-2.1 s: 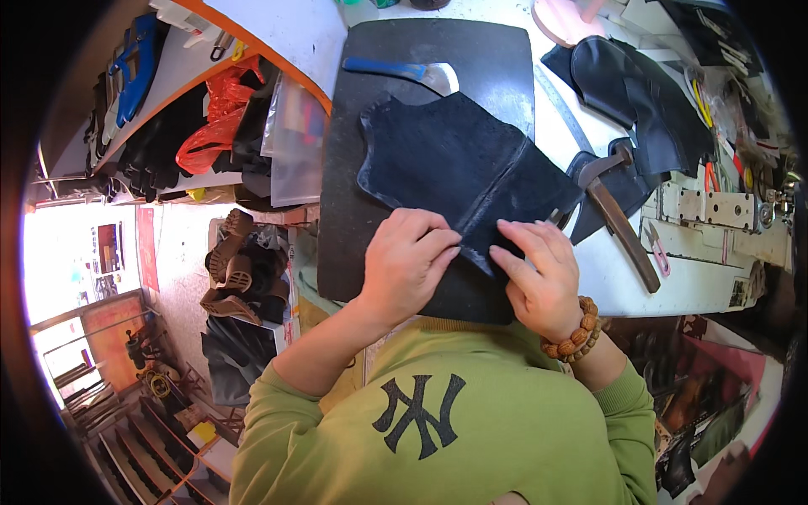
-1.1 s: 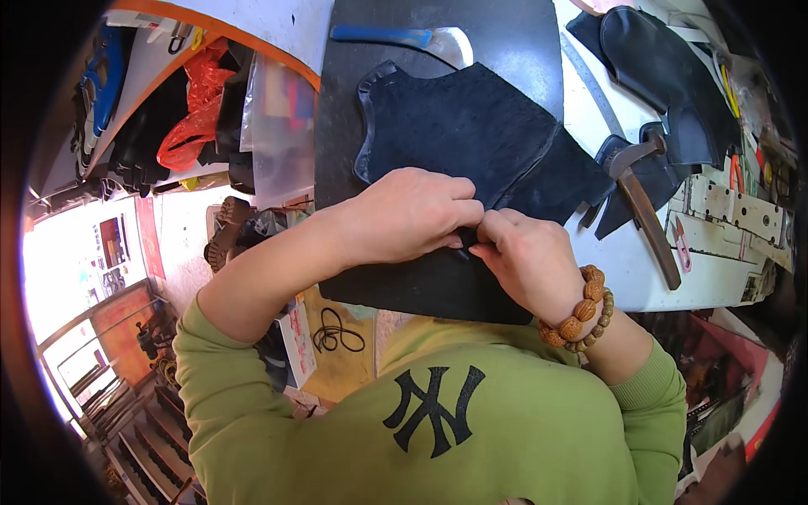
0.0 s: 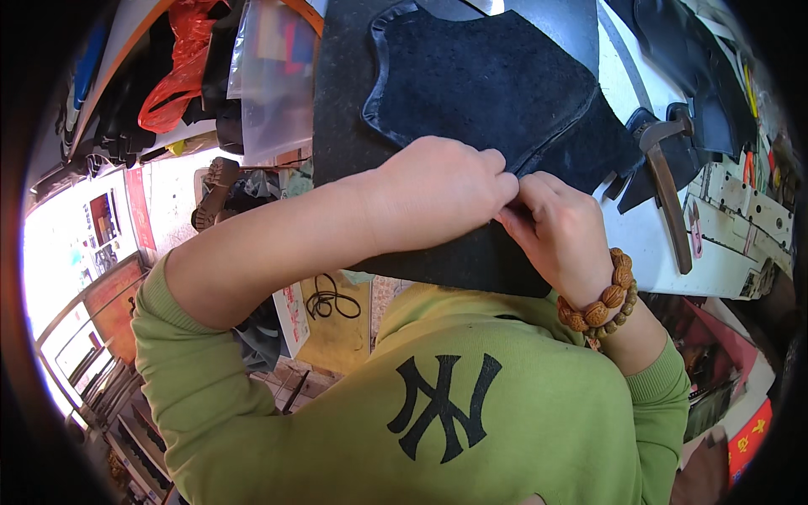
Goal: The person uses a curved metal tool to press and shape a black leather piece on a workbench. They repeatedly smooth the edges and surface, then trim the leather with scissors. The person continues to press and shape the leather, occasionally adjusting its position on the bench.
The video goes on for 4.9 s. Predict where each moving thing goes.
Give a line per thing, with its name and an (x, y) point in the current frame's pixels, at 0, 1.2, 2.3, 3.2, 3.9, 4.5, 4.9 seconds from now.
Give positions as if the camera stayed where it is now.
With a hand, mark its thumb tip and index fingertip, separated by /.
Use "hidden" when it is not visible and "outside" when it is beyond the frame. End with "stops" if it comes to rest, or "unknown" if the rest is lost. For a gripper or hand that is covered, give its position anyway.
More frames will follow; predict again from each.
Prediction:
curved cobbler's hammer with wooden handle: (663, 181) (663, 181) (663, 181) (661, 163) (566, 224) (557, 257) (635, 267)
left hand: (478, 205)/(481, 195) (482, 194)/(477, 181) (474, 199)/(478, 194) (494, 258)/(513, 220) (498, 268)/(509, 238) (452, 232)/(463, 189) (447, 149)/(480, 132)
right hand: (499, 211)/(517, 206) (505, 207)/(521, 207) (493, 205)/(511, 200) (672, 209)/(681, 179) (563, 260)/(576, 238) (570, 278)/(589, 269) (637, 281)/(654, 272)

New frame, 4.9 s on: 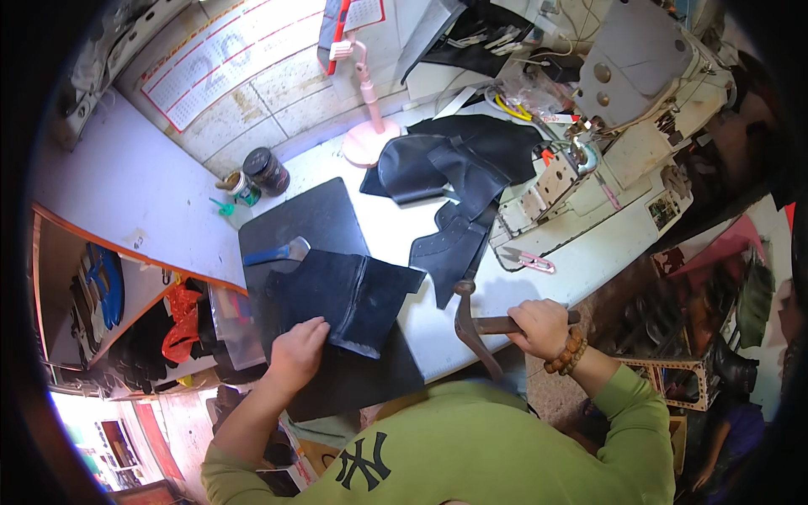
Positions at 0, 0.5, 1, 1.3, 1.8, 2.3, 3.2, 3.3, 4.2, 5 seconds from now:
large seamed black leather piece: (338, 298) (407, 146) (487, 144) stops
curved cobbler's hammer with wooden handle: (492, 326) (495, 316) (489, 317) (488, 320) (496, 313) (356, 301) (349, 315) (364, 316) (411, 352) (413, 365)
small black leather shoe panel: (444, 252) (444, 252) (449, 246) (416, 243) (325, 330) (341, 345) (350, 351) (351, 350) (343, 339) (347, 337)
left hand: (318, 336)/(325, 321) (366, 143)/(375, 139) (440, 243)/(426, 234) (409, 232)/(412, 234) (360, 346)/(348, 309) (374, 374)/(360, 348) (372, 374)/(345, 345) (371, 375)/(343, 344) (357, 359)/(334, 331) (348, 357)/(333, 327)
right hand: (506, 331)/(509, 316) (509, 321)/(508, 306) (508, 324)/(506, 306) (511, 325)/(508, 304) (515, 314)/(513, 299) (398, 323)/(393, 300) (386, 329)/(395, 316) (390, 331)/(396, 317) (432, 361)/(428, 345) (445, 367)/(442, 356)

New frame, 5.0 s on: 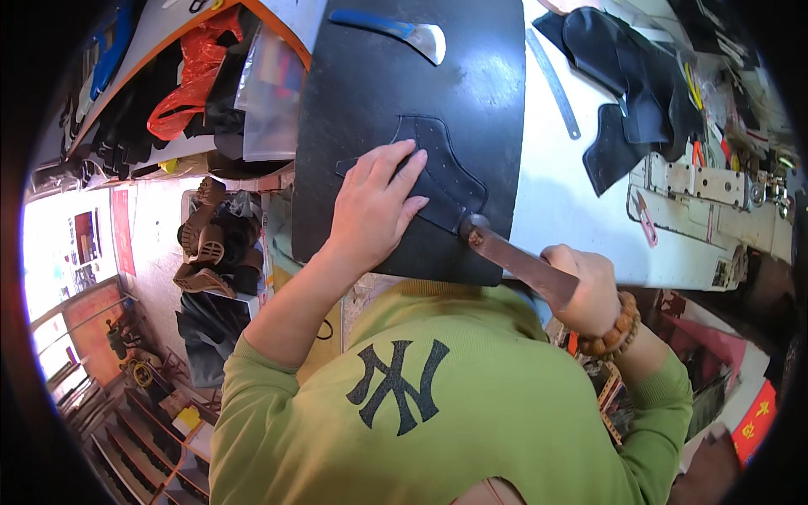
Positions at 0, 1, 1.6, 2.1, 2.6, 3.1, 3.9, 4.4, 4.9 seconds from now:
curved cobbler's hammer with wooden handle: (524, 263) (546, 186) (519, 133) (441, 108) (474, 119) (536, 167) (643, 286) (642, 270) (578, 200)
small black leather shoe panel: (429, 174) (428, 179) (428, 182) (430, 178) (426, 181) (403, 175) (562, 85) stops
small black leather shoe panel: (612, 151) (612, 151) (612, 151) (612, 151) (612, 151) (612, 151) (604, 146) (397, 160) (414, 185)
left hand: (416, 200)/(423, 152) (417, 206)/(414, 156) (420, 207)/(410, 161) (422, 206)/(408, 164) (417, 207)/(405, 164) (384, 180)/(373, 151) (600, 180)/(611, 161) (403, 135)/(414, 110) (397, 148)/(437, 154)
right hand: (536, 278)/(545, 265) (530, 216)/(541, 190) (511, 172)/(541, 163) (469, 143)/(497, 133) (491, 157)/(515, 145) (540, 206)/(555, 201) (620, 298)/(621, 296) (616, 286)/(617, 283) (562, 235)/(574, 229)

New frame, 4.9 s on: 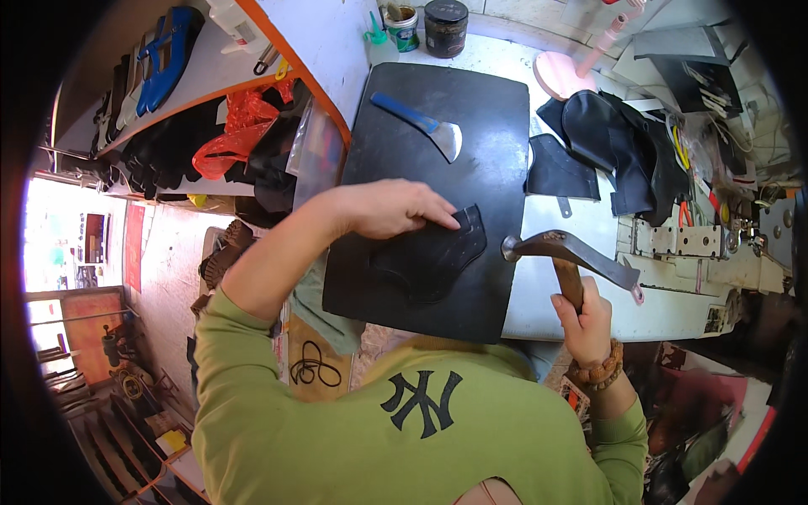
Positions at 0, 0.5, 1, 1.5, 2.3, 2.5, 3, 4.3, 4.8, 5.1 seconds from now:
curved cobbler's hammer with wooden handle: (567, 269) (521, 207) (521, 198) (526, 219) (553, 224) (518, 224) (518, 218) (522, 257) (529, 281) (527, 297)
left hand: (419, 224)/(452, 231) (438, 279)/(460, 245) (436, 281)/(456, 245) (437, 280)/(458, 251) (428, 276)/(451, 241) (429, 273)/(451, 240) (430, 278)/(449, 243) (430, 268)/(445, 238) (424, 262)/(441, 239) (422, 262)/(436, 234)
right hand: (553, 299)/(564, 294) (523, 234)/(544, 224) (525, 235)/(549, 233) (530, 252)/(553, 248) (530, 258)/(553, 256) (522, 255)/(546, 252) (519, 249)/(542, 246) (520, 286)/(541, 280) (510, 300)/(523, 284) (513, 314)/(528, 303)

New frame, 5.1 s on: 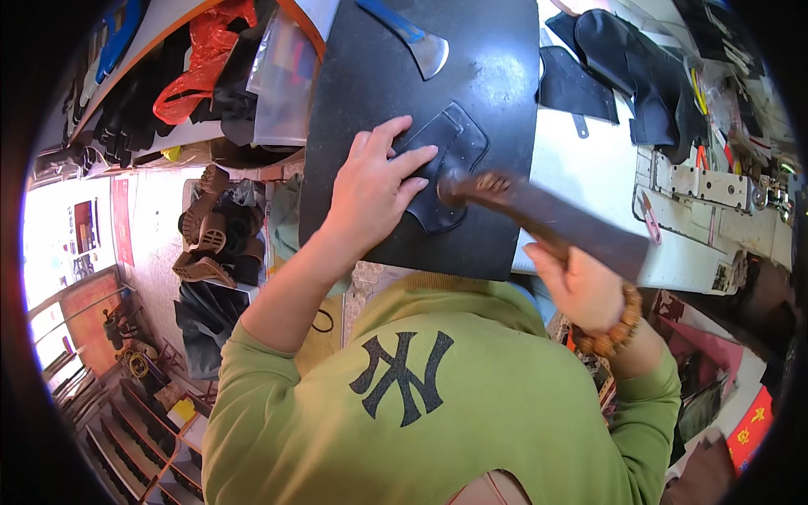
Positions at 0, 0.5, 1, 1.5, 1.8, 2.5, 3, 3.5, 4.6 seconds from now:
curved cobbler's hammer with wooden handle: (545, 225) (525, 229) (503, 255) (559, 243) (528, 173) (714, 240) (713, 205) (717, 228) hidden
small black leather shoe panel: (436, 170) (432, 162) (436, 160) (432, 167) (431, 167) (425, 166) (417, 170) (440, 171) (428, 165)
left hand: (415, 184)/(430, 150) (422, 182)/(429, 147) (426, 182)/(428, 147) (425, 187)/(427, 152) (417, 188)/(422, 153) (407, 173)/(412, 140) (398, 154)/(404, 124) (443, 140)/(473, 122) (428, 148)/(423, 103)
right hand: (528, 245)/(547, 232) (533, 250)/(540, 236) (513, 272)/(537, 261) (530, 262)/(555, 255) (522, 219)/(545, 210) (693, 254)/(701, 256) (699, 220)/(710, 219) (703, 241)/(712, 242) (698, 173)/(705, 165)

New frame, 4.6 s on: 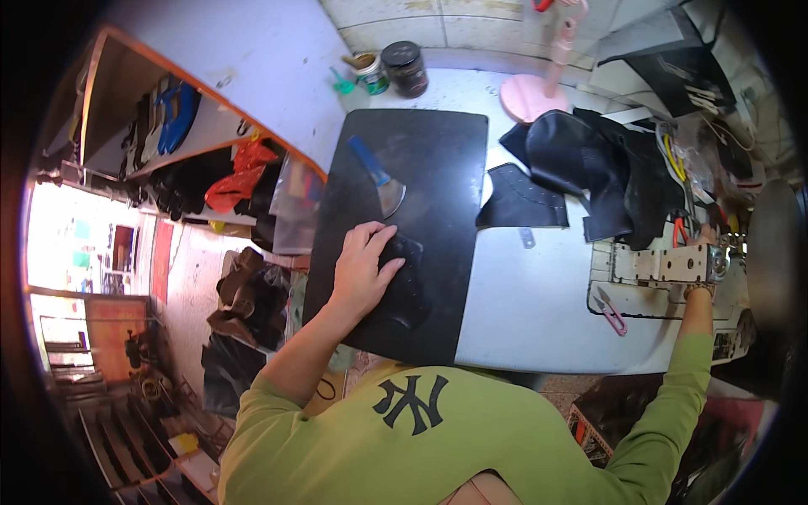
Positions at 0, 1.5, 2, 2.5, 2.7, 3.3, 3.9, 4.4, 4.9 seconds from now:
small black leather shoe panel: (520, 202) (520, 202) (520, 202) (520, 202) (520, 202) (520, 202) (513, 184) (552, 227) (508, 347)
small black leather shoe panel: (398, 278) (333, 271) (316, 278) (316, 279) (318, 277) (348, 265) (391, 254) stops
orange-handled scissors: (680, 230) (482, 347) (455, 344) (453, 347) (454, 347) (488, 340) (556, 360) (593, 357) (551, 343)
left hand: (397, 265)/(392, 230) (406, 279)/(392, 238) (395, 290)/(375, 251) (398, 294)/(377, 252) (399, 294)/(377, 253) (398, 291)/(381, 251) (543, 225)/(558, 215) (575, 222)/(577, 212) (550, 295)/(550, 293)
right hand: (691, 243)/(699, 231) (467, 367)/(469, 334) (434, 373)/(448, 336) (436, 370)/(449, 341) (438, 368)/(448, 341) (472, 354)/(476, 337) (538, 365)/(535, 348) (560, 357)/(573, 339) (512, 339)/(538, 306)

